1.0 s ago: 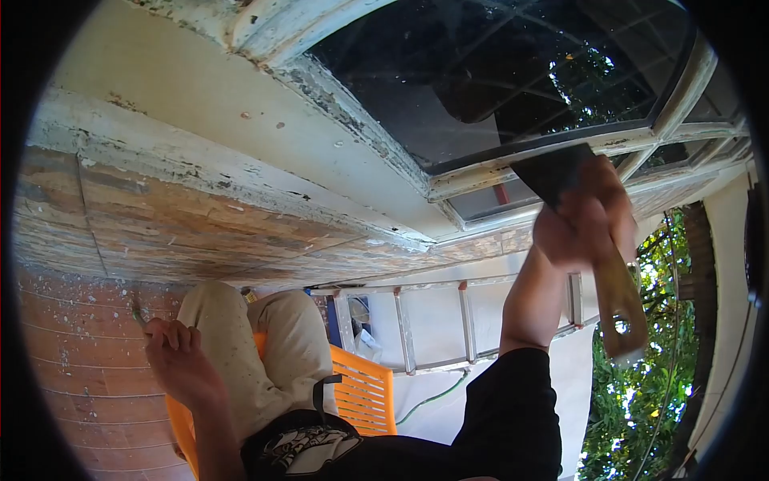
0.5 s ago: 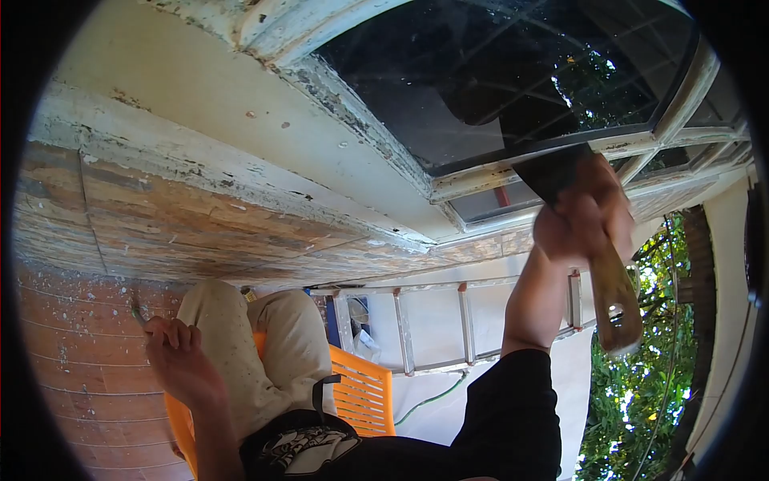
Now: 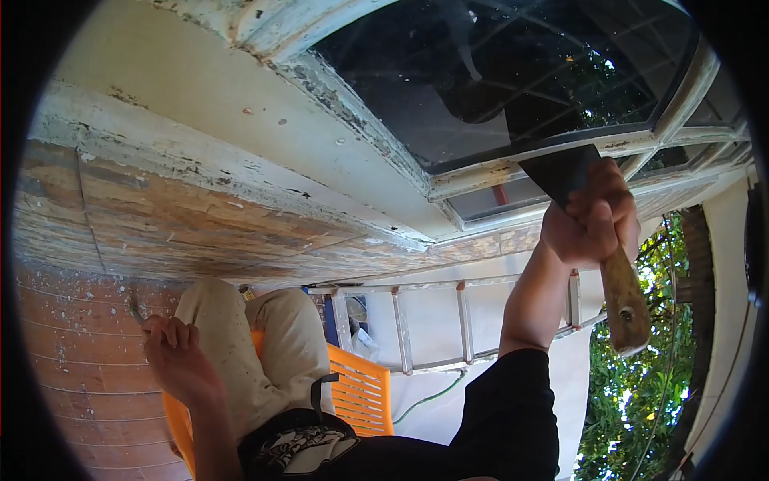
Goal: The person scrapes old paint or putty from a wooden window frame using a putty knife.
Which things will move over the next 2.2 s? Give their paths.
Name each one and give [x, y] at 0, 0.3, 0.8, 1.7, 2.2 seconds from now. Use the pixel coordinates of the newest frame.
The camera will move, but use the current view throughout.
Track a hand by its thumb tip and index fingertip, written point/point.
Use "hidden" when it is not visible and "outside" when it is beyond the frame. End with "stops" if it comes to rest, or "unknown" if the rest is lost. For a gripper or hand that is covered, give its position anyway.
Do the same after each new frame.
putty knife with wooden handle: [601, 245] [600, 247] [595, 255] [554, 253] [545, 254]
right hand: [608, 204]/[590, 215] [611, 214]/[588, 219] [600, 216]/[580, 221] [549, 208]/[541, 220] [542, 215]/[536, 228]

